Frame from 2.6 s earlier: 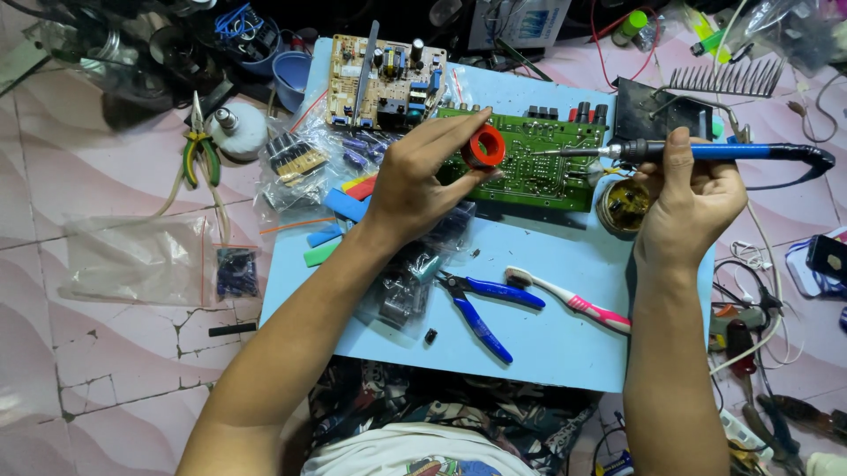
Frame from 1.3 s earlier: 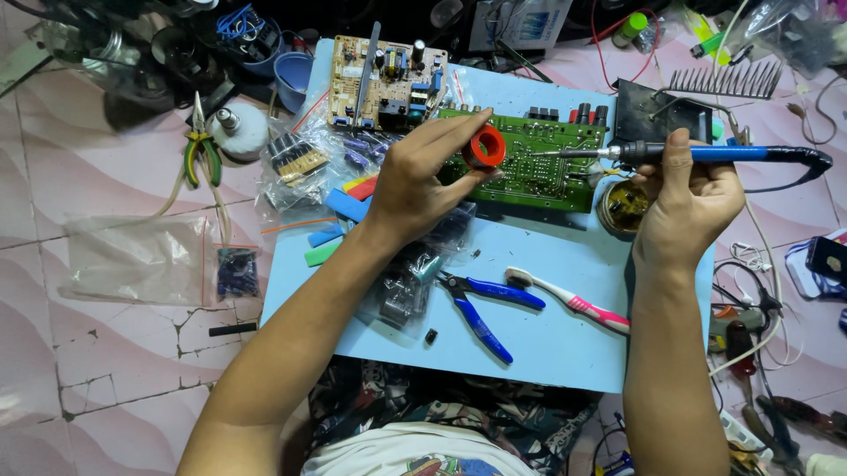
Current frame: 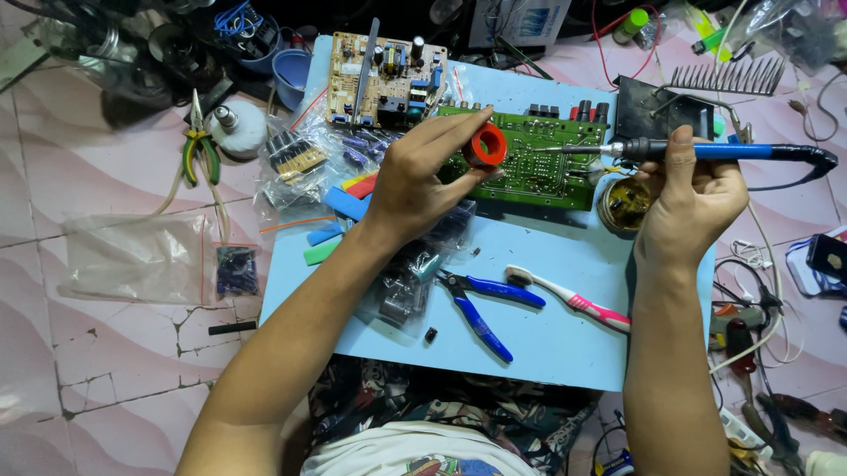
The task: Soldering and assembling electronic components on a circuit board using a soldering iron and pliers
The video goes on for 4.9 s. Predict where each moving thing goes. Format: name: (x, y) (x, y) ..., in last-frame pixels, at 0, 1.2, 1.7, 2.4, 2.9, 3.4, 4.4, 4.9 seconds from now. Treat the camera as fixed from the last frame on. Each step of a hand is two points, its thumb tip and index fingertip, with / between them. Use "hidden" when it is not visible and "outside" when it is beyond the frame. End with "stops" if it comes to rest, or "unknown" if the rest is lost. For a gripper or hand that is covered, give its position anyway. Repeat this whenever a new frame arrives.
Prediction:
red solder wire spool: (486, 147) (487, 147) (487, 147) (489, 149) (490, 149) (489, 149) (489, 149) (473, 129)
left hand: (492, 174)/(486, 109) (490, 173)/(488, 110) (489, 171)/(487, 111) (493, 176)/(489, 112) (493, 175)/(488, 112) (493, 175)/(488, 112) (494, 175)/(489, 111) (494, 159)/(469, 93)

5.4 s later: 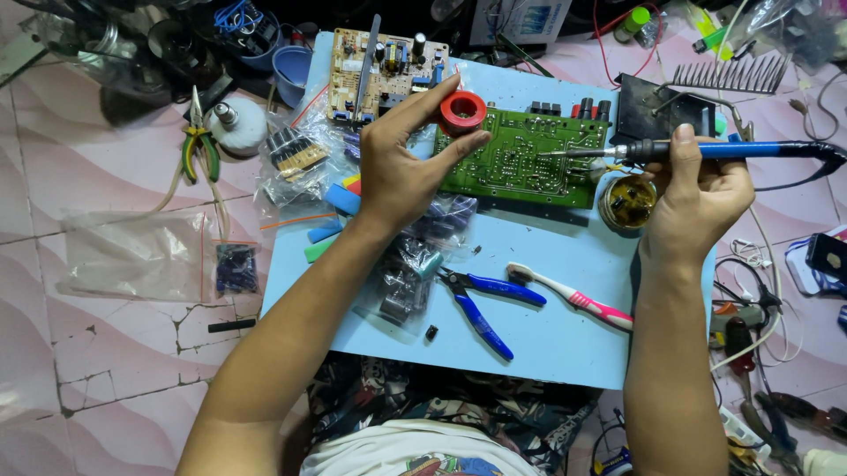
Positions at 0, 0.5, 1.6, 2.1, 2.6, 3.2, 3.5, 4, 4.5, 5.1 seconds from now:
right hand: (688, 127)/(686, 148) (687, 128)/(687, 147) (689, 130)/(689, 147) (687, 130)/(687, 147) (692, 131)/(692, 148) (692, 131)/(692, 147) (688, 131)/(688, 147) (687, 132)/(687, 147) (684, 140)/(687, 145) (677, 145)/(685, 151)

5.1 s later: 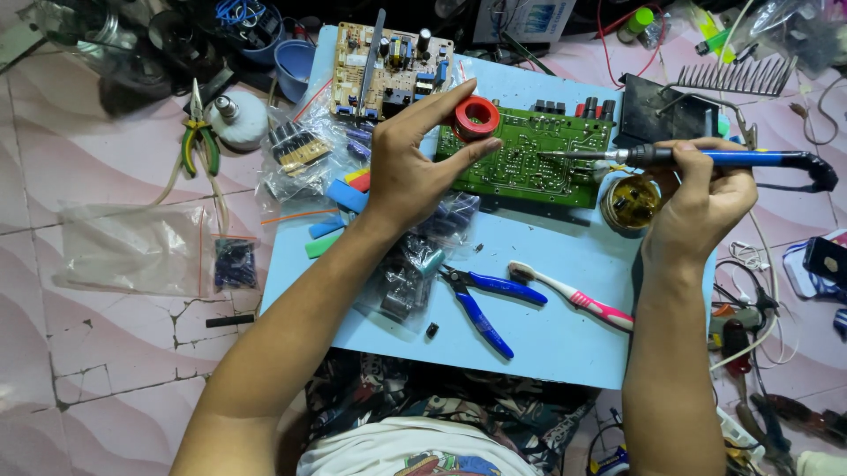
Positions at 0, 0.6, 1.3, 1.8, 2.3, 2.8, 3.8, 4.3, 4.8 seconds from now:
red solder wire spool: (476, 119) (476, 120) (495, 144) stops
left hand: (497, 146)/(472, 82) (496, 149)/(471, 84) (507, 179)/(500, 114) (505, 175)/(502, 114) (496, 169)/(503, 113) stops
right hand: (682, 144)/(691, 151) (697, 150)/(702, 149) (703, 125)/(670, 146) (699, 129)/(676, 145) (687, 126)/(666, 155) stops

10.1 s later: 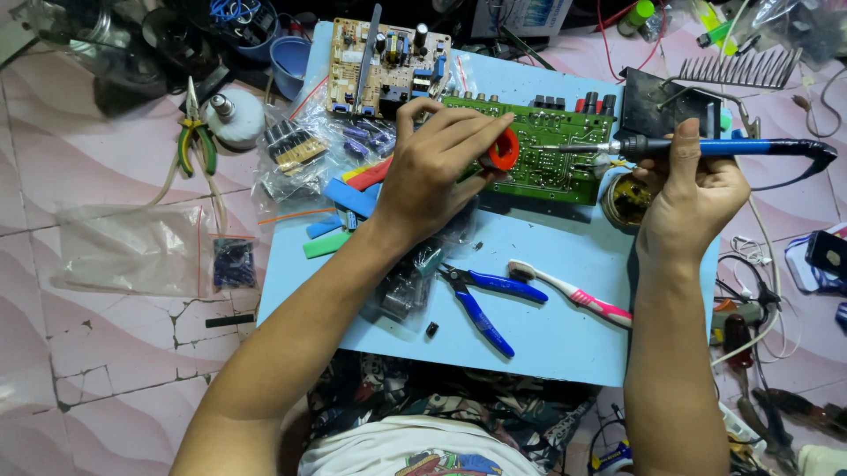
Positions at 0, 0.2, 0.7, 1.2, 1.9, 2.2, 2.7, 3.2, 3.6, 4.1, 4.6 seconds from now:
left hand: (495, 170)/(509, 117) (496, 169)/(509, 116) (493, 171)/(507, 117) (498, 165)/(498, 106) stops
right hand: (692, 122)/(673, 153) (690, 122)/(672, 152) (689, 122)/(671, 152) (689, 122)/(672, 148) (681, 122)/(669, 147) (682, 125)/(672, 143) (677, 135)/(674, 140) (678, 140)/(674, 142) stops

